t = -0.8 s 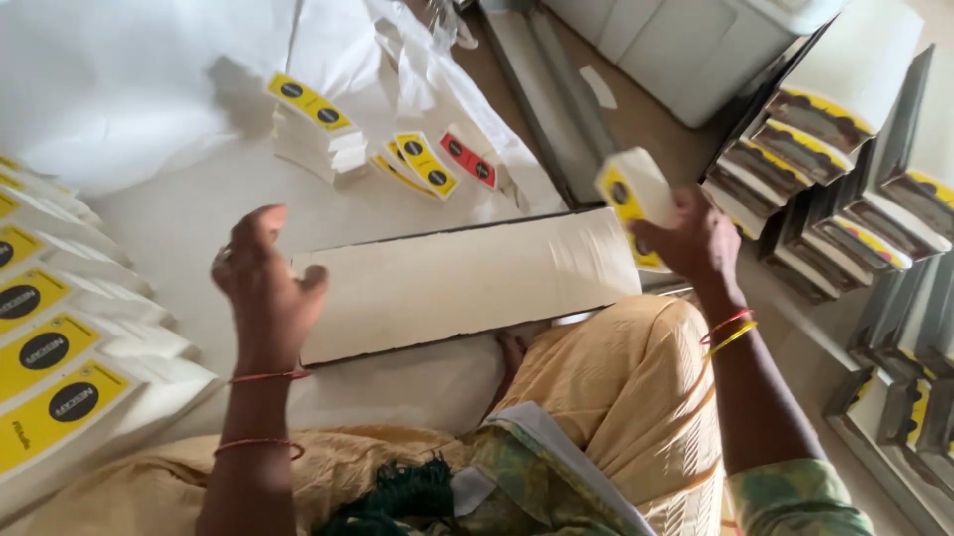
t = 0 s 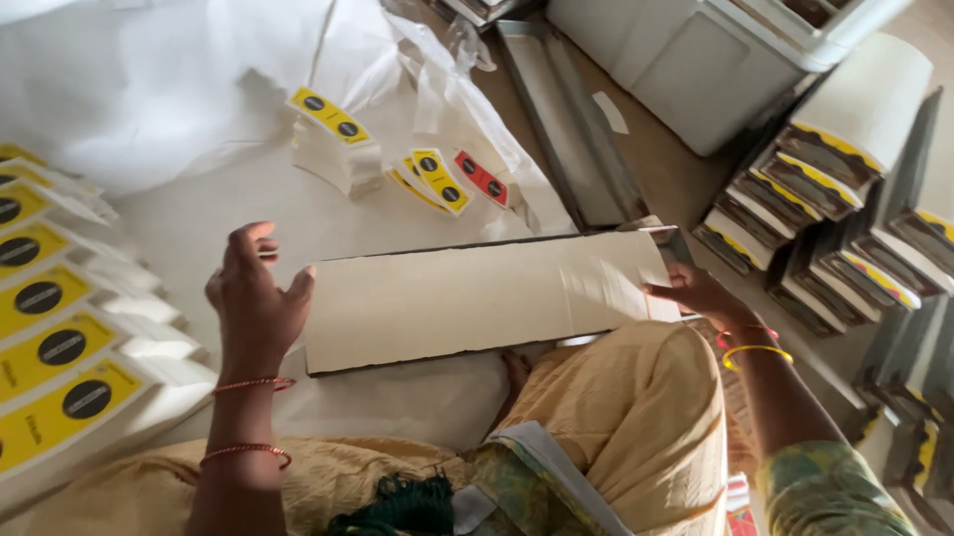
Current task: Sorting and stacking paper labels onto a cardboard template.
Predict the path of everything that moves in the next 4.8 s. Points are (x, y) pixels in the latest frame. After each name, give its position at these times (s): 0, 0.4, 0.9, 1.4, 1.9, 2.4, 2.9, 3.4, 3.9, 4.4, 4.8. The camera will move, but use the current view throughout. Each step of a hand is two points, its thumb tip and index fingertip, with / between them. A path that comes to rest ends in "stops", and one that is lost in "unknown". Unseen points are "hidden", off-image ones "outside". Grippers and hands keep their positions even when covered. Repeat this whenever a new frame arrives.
thick stack of yellow Nescafe labels: (650, 277) (627, 270) stops
small stack of yellow Nescafe labels: (435, 182) (435, 182) (435, 182) (434, 179) (432, 184) (426, 188) (428, 188) (424, 188) (447, 164) (413, 275) (415, 307)
left hand: (310, 273)/(268, 229) (306, 267)/(264, 230) (294, 259)/(247, 223) (296, 261)/(252, 227) (294, 262)/(257, 233) (294, 262)/(269, 241) (293, 262)/(273, 243) (294, 263)/(274, 244) (327, 263)/(308, 244) (398, 314)/(364, 270) (384, 342)/(382, 280)
right hand: (649, 290)/(654, 278) (486, 221)/(499, 173) (434, 221)/(435, 143) (421, 193)/(438, 182) (417, 200)/(430, 198) (406, 209)/(418, 206) (409, 212)/(420, 203) (401, 215)/(412, 200) (416, 188)/(431, 177) (425, 314)/(441, 231) (433, 347)/(408, 269)

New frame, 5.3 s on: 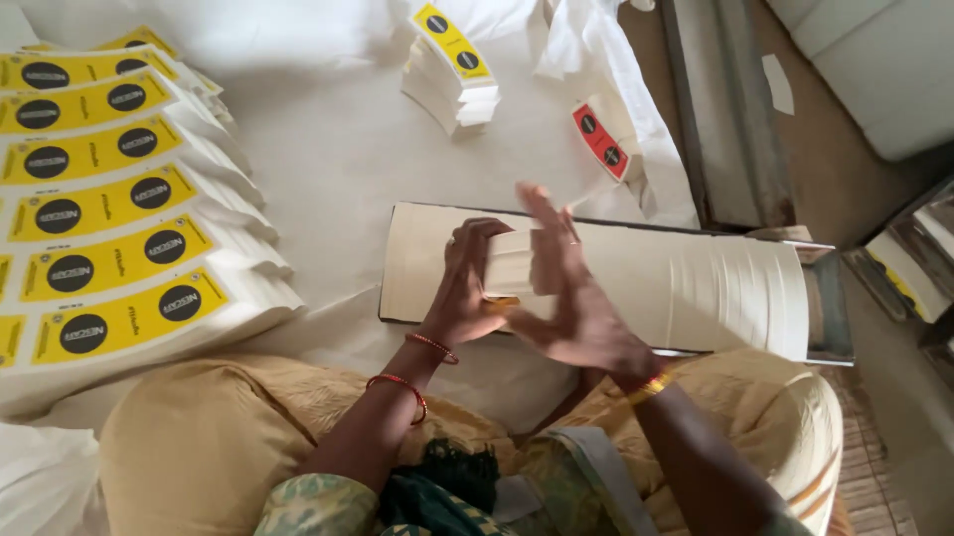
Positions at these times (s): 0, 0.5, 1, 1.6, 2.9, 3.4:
small stack of yellow Nescafe labels: (511, 268) (511, 250) (528, 262) (497, 254) (508, 260) (494, 258)
left hand: (522, 292)/(513, 231) (517, 282)/(500, 222) (488, 277)/(500, 231) (507, 285)/(497, 223) (487, 279)/(485, 226) (454, 277)/(464, 228)
right hand: (519, 311)/(531, 197) (504, 298)/(542, 183) (537, 289)/(527, 226) (501, 298)/(515, 189) (501, 302)/(512, 201) (515, 296)/(511, 214)

